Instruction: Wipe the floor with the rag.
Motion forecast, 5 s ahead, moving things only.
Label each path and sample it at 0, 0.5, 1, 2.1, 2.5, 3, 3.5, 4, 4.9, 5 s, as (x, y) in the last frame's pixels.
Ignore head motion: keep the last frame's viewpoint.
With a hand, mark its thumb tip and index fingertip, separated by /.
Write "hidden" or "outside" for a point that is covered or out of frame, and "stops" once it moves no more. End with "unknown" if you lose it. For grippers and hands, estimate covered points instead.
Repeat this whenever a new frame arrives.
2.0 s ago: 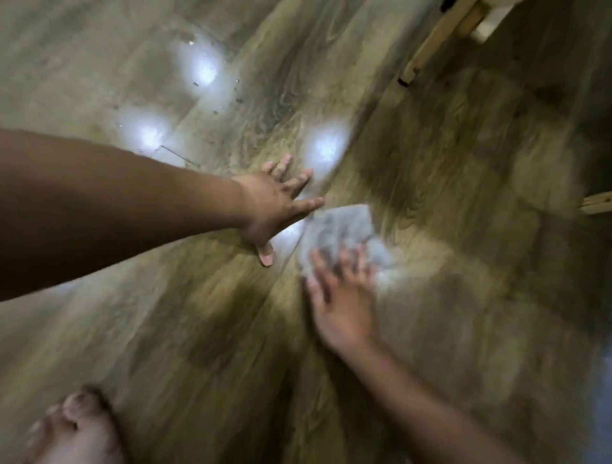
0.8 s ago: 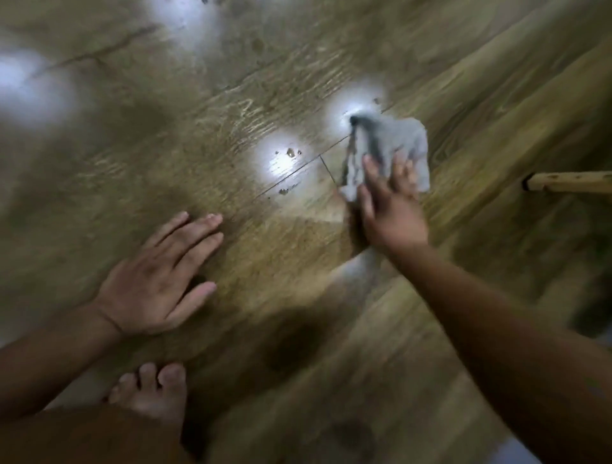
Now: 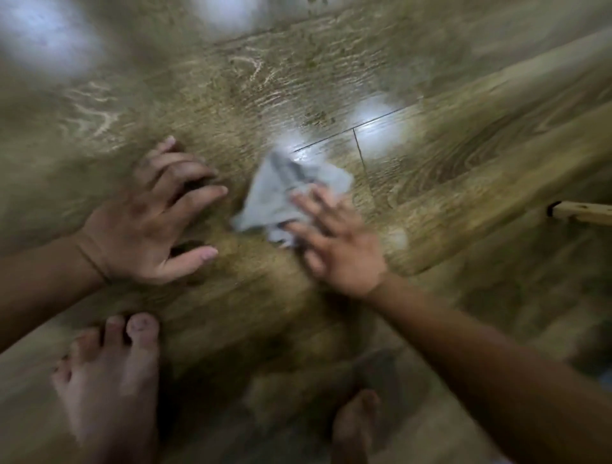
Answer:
light grey rag: (287, 196) (353, 164) (496, 124) (542, 133) (563, 137) (335, 159) (267, 73) (418, 15) (214, 39) (47, 174)
left hand: (222, 235)/(218, 179) (223, 250)/(226, 186) (222, 248)/(230, 190) unknown
right hand: (310, 246)/(292, 218) (313, 227)/(310, 190) (494, 131)/(492, 134) unknown

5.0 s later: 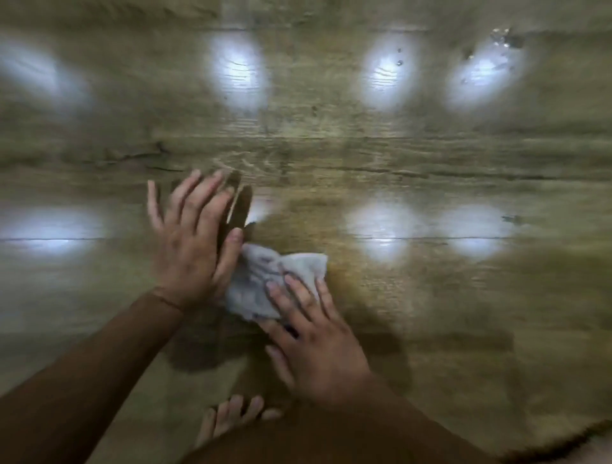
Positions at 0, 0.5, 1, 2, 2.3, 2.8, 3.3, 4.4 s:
light grey rag: (273, 280) outside (254, 78) (340, 33) (370, 302) (421, 144) (531, 16) (511, 376)
left hand: (239, 226)/(229, 193) (212, 240)/(206, 199) (209, 239)/(205, 200) (211, 241)/(204, 202) (216, 243)/(205, 205) (236, 222)/(219, 202) (374, 165)/(371, 123) (378, 165)/(368, 123)
right hand: (280, 337)/(270, 305) (289, 52)/(283, 16) (261, 134)/(264, 91) (304, 93)/(310, 59) (332, 302)/(339, 263) (376, 187)/(391, 151) (453, 3)/(452, 16) (483, 435)/(470, 385)

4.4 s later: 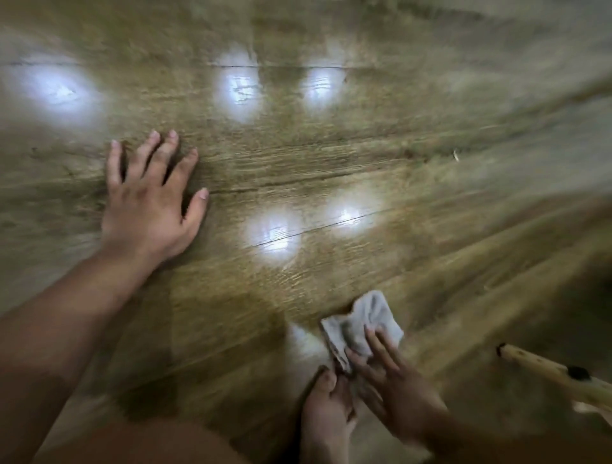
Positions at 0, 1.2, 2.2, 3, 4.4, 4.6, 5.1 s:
light grey rag: (361, 327) (415, 184) (410, 79) (446, 150) (456, 190) (474, 242) (451, 109)
left hand: (202, 187)/(184, 148) (335, 214)/(346, 112) (335, 213)/(341, 116) (348, 212)/(343, 116) (331, 208)/(339, 113) (329, 208)/(341, 113) (331, 213)/(346, 119)
right hand: (354, 382)/(338, 347) (386, 204)/(389, 177) (386, 82)/(387, 59) (424, 166)/(431, 142) (425, 212)/(426, 191) (430, 241)/(426, 218) (427, 151)/(427, 131)

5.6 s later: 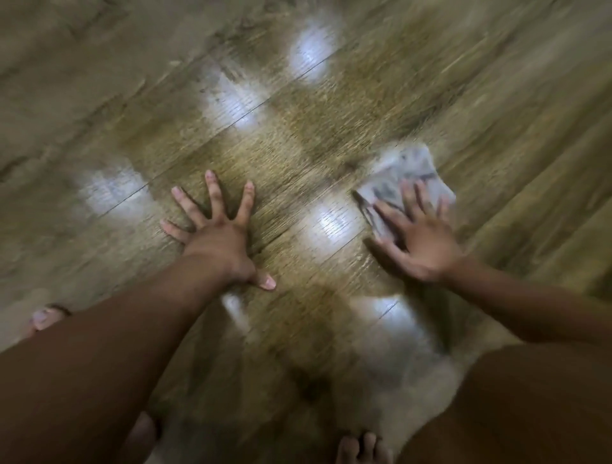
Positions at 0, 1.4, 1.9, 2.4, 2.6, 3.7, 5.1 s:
light grey rag: (404, 189) (283, 143) (150, 47) (253, 34) (336, 34) (534, 279) (406, 24)
left hand: (278, 288)/(252, 179) (272, 283)/(240, 179) (278, 281)/(249, 171) (277, 275)/(231, 158) (268, 286)/(232, 175) (282, 262)/(268, 185) (274, 116)/(292, 25)
right hand: (375, 237)/(375, 201) (280, 196)/(277, 162) (125, 111)/(141, 95) (250, 66)/(264, 57) (318, 69)/(330, 59) (514, 310)/(513, 288) (365, 56)/(383, 35)

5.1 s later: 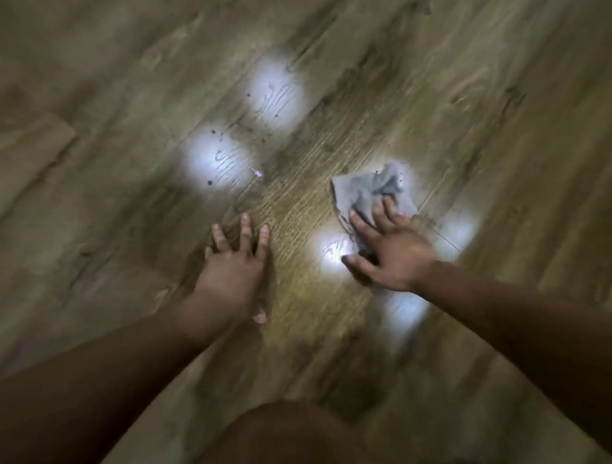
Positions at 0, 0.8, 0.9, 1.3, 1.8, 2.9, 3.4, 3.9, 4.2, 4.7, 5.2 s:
light grey rag: (373, 201) (463, 266) (412, 215) (354, 102) (302, 244) (540, 105) (464, 224) (485, 265) (556, 172) (508, 268) (557, 269)
left hand: (267, 314)/(264, 221) (260, 315)/(285, 212) (260, 319)/(281, 212) (272, 315)/(298, 255) (258, 336)/(265, 227) (358, 270)/(348, 171) (362, 268)/(376, 172) (362, 258)/(437, 232) (368, 285)/(438, 234) (372, 292)/(436, 231) (376, 291)/(440, 228)
right hand: (342, 247)/(352, 202) (452, 299)/(441, 269) (407, 256)/(393, 227) (362, 126)/(352, 115) (340, 269)/(324, 255) (519, 118)/(513, 120) (477, 241)/(467, 224) (463, 312)/(466, 280) (514, 177)/(540, 156) (482, 289)/(491, 261) (510, 329)/(527, 312)

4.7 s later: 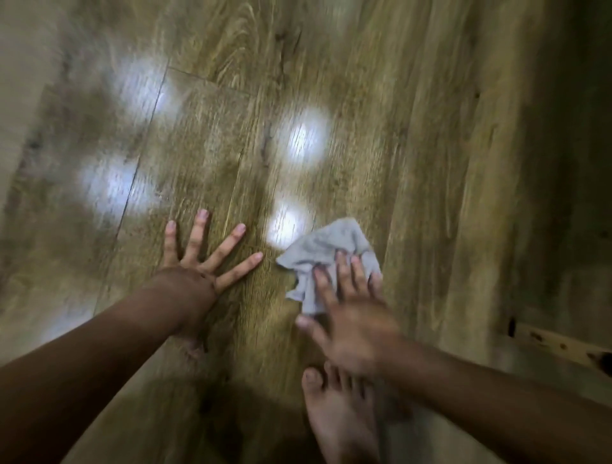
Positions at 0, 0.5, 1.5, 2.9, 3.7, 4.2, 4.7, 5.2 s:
light grey rag: (332, 263) (399, 226) (491, 266) (249, 43) (462, 120) outside (467, 99) outside
left hand: (201, 355)/(252, 248) (201, 355)/(252, 246) (210, 358)/(253, 245) (204, 233)/(168, 123) (195, 172)/(175, 72) (197, 174)/(176, 77) (193, 168)/(170, 70) (194, 169)/(175, 70)
right hand: (303, 308)/(321, 257) (368, 316)/(391, 279) (311, 366)/(313, 369) (204, 87)/(221, 53) (422, 132)/(432, 121) (167, 35)/outside (421, 111)/(423, 121) outside

